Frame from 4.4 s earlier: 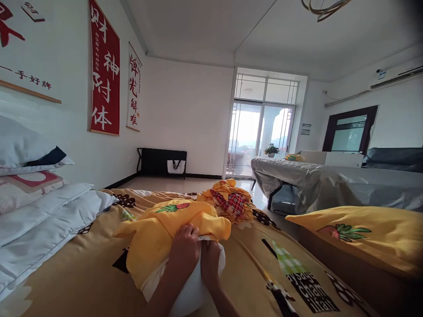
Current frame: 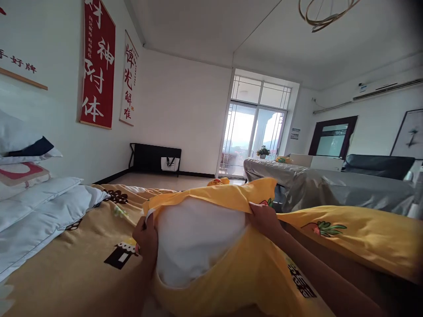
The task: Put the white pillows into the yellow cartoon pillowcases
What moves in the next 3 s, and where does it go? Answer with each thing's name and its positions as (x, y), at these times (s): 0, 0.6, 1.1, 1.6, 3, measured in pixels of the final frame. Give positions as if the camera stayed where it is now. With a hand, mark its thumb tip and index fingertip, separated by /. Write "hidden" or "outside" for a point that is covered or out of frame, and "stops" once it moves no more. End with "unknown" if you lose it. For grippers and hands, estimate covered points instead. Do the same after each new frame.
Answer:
white pillow: (195, 240) (219, 289) (203, 216) (203, 213) hidden
yellow cartoon pillowcase: (231, 264) (232, 235) (226, 278) (228, 266) (226, 265)
left hand: (151, 214)/(150, 228) (172, 248)/(176, 246) (155, 182)/(149, 191) (154, 192)/(144, 200) (127, 272)/(145, 251)
right hand: (251, 213)/(250, 215) (297, 286)/(289, 280) (269, 211)/(266, 210) (271, 196)/(268, 195) (313, 236)/(293, 212)

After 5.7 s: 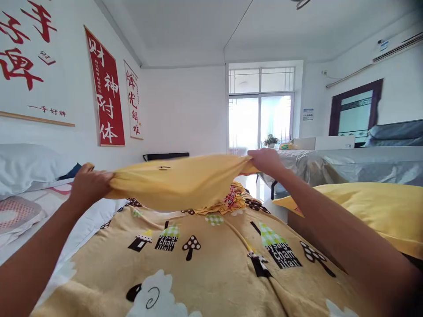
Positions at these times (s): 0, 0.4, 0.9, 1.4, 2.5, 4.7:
white pillow: hidden (168, 223) (180, 221) (189, 247) (195, 222) (183, 219)
yellow cartoon pillowcase: (180, 180) (188, 251) (187, 181) (186, 214) (204, 183) (169, 206)
right hand: (248, 161)/(248, 158) (254, 169)/(252, 170) (276, 144)/(275, 146) (270, 153)/(276, 154) (220, 146)/(225, 151) (222, 147)/(219, 145)

